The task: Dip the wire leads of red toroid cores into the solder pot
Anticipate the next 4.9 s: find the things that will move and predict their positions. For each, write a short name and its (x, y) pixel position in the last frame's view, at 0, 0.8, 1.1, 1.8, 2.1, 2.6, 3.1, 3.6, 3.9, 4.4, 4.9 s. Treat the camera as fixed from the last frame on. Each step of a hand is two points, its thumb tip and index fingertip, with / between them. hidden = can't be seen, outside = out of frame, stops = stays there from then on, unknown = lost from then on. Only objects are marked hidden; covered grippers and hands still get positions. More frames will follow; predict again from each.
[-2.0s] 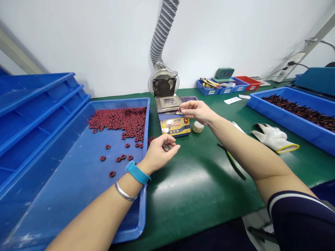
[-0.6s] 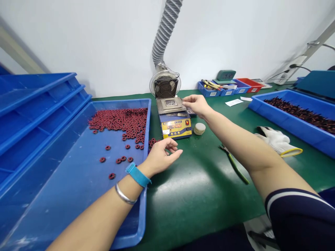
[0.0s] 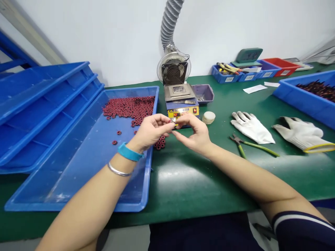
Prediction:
red toroid core: (174, 124) (145, 137) (137, 134) hidden hidden hidden hidden hidden hidden hidden hidden
red toroid core: hidden (169, 134) (186, 144) (185, 146) (188, 144) (194, 142) (193, 139) (191, 139) (190, 138) (200, 87) (184, 78)
left hand: (175, 125)/(169, 124) (144, 142)/(145, 143) (138, 140)/(137, 139) (184, 149)/(180, 137) (189, 143)/(182, 145) (192, 141)/(188, 137) (182, 127)/(179, 128) (186, 132)/(181, 136) (181, 132)/(179, 131) (189, 144)/(186, 137) (192, 152)/(189, 145)
right hand: (174, 132)/(175, 127) (168, 137)/(170, 136) (183, 148)/(187, 145) (184, 150)/(187, 146) (186, 150)/(188, 145) (190, 149)/(193, 143) (193, 145)/(192, 138) (191, 144)/(192, 140) (189, 145)/(191, 139) (197, 92)/(199, 88) (183, 79)/(184, 79)

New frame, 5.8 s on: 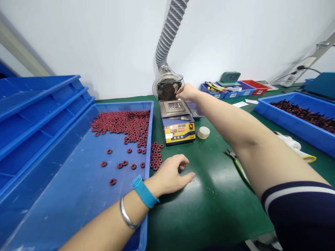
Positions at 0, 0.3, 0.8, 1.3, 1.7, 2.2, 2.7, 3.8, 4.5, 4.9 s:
red toroid core: (177, 95) (179, 94) (182, 96) (181, 98) (186, 110) (181, 150) (106, 191) hidden hidden hidden
left hand: (194, 175)/(190, 167) (193, 175)/(189, 167) (193, 175)/(189, 167) (193, 177)/(189, 168) (190, 158)/(184, 152) (182, 150)/(175, 148) (112, 193)/(108, 189) (115, 144)/(94, 139) (123, 139)/(109, 133) (140, 147)/(128, 133)
right hand: (177, 98)/(177, 96) (178, 96)/(179, 94) (180, 98)/(181, 96) (180, 99)/(182, 98) (183, 109)/(186, 110) (182, 162)/(183, 153) (179, 168)/(177, 164) (175, 170)/(175, 169) (167, 157)/(164, 149) (162, 148)/(160, 144)

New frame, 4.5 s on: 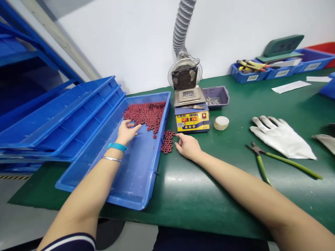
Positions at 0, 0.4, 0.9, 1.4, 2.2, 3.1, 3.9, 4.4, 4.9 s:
red toroid core: (175, 134) (173, 132) (187, 152) (205, 153) (204, 160) (191, 77) (188, 84) (185, 91) (192, 143)
left hand: (141, 126)/(132, 120) (153, 133)/(145, 120) (156, 132)/(150, 120) (203, 158)/(198, 141) (204, 144)/(186, 157) (196, 169)/(190, 166) (195, 172)/(192, 167) (197, 154)/(195, 150) (188, 143)/(186, 137)
right hand: (177, 144)/(176, 136) (174, 136)/(173, 132) (184, 156)/(188, 144) (199, 158)/(199, 146) (205, 167)/(204, 159) (193, 81)/(192, 79) (191, 89)/(188, 87) (184, 91)/(187, 88) (191, 150)/(194, 145)

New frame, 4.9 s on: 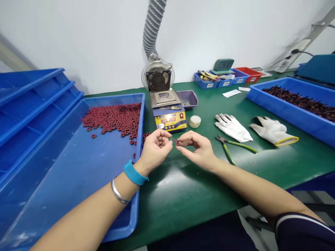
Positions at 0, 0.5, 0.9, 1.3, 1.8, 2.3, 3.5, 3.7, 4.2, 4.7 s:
red toroid core: (178, 142) (181, 145) (181, 144) (136, 124) (110, 149) stops
red toroid core: hidden hidden hidden hidden (152, 151) (164, 134) (173, 85) (168, 85) (168, 88) (167, 85)
left hand: (174, 143)/(171, 138) (180, 145)/(175, 144) (175, 138)/(167, 136) (142, 127)/(135, 124) (114, 148)/(108, 143) (175, 147)/(161, 145) (180, 153)/(171, 157) (179, 153)/(171, 157) (179, 155)/(171, 157) (179, 152)/(173, 153)
right hand: (177, 150)/(180, 144) (178, 153)/(181, 146) (179, 151)/(182, 146) (169, 156)/(169, 145) (153, 154)/(152, 151) (163, 141)/(163, 133) (172, 85)/(174, 86) (169, 86)/(170, 86) (169, 89)/(169, 89) (167, 87)/(169, 88)

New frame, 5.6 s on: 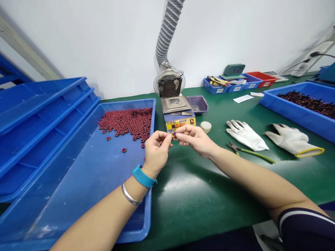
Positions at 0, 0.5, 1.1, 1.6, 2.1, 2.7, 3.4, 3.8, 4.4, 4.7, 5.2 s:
red toroid core: (174, 135) (184, 112) (184, 97) (182, 100) (183, 116) (176, 137) (177, 139) (177, 140) (187, 119) (184, 99) (179, 96)
right hand: (175, 136)/(176, 133) (180, 112)/(183, 111) (183, 98)/(185, 98) (183, 101)/(182, 99) (179, 115)/(183, 117) (177, 137)/(178, 136) (179, 137)/(178, 137) (179, 136)/(178, 138) (185, 115)/(187, 119) (180, 97)/(184, 100) (177, 99)/(179, 99)

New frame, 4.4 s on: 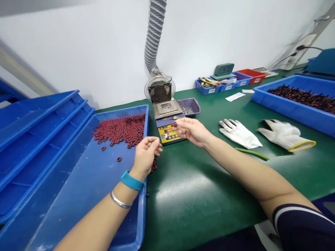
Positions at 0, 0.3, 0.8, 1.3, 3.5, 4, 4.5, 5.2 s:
red toroid core: (119, 159) (119, 159) (119, 159) (119, 159) (119, 159) (120, 148) (120, 149) (119, 151)
red toroid core: (175, 124) (173, 104) (169, 101) (172, 111) (108, 166) hidden hidden hidden
left hand: (161, 139)/(158, 140) (164, 139)/(160, 141) (164, 140)/(162, 142) (167, 142)/(163, 141) (115, 167)/(109, 164) (128, 148)/(115, 147) (141, 139)/(136, 134) (158, 145)/(154, 139)
right hand: (173, 121)/(176, 124) (169, 103)/(174, 104) (168, 104)/(169, 104) (171, 107)/(171, 112) unknown

